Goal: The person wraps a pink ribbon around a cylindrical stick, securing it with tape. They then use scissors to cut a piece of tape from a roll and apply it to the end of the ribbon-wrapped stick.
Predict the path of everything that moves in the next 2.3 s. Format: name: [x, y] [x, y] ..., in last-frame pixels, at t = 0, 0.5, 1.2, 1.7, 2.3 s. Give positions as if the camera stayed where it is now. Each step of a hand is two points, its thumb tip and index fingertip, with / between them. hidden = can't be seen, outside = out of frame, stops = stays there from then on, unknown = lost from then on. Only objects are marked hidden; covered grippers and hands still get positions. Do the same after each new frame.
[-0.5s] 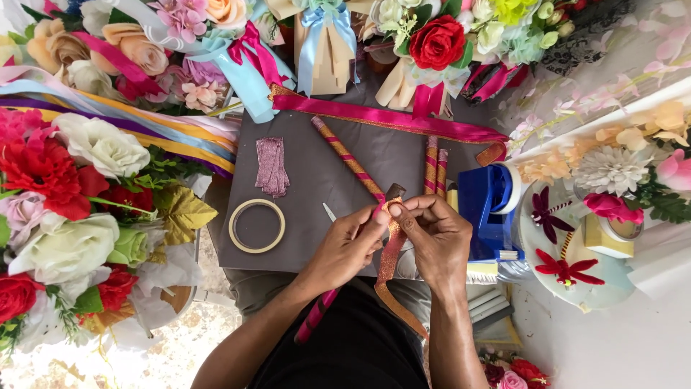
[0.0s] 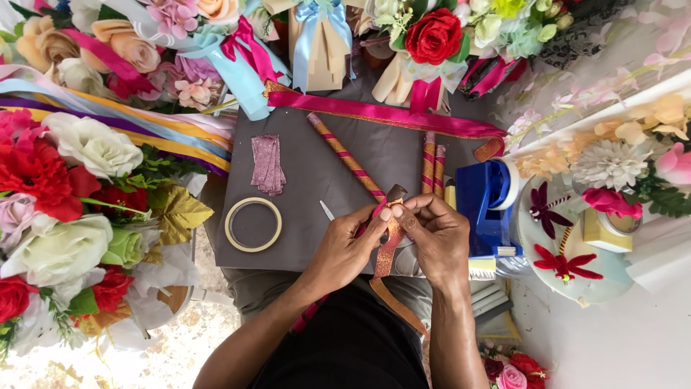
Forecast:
pink ribbon-wrapped stick with dark tip: [354, 255] [372, 228] [355, 221] [368, 223] [362, 236]
left hand: [388, 210]/[396, 228] [388, 212]/[394, 225] [366, 214]/[374, 236] [379, 219]/[384, 236] [391, 222]/[380, 251]
right hand: [392, 207]/[401, 208] [428, 225]/[431, 226] [500, 279]/[492, 280] [498, 278]/[498, 278] [421, 244]/[420, 234]

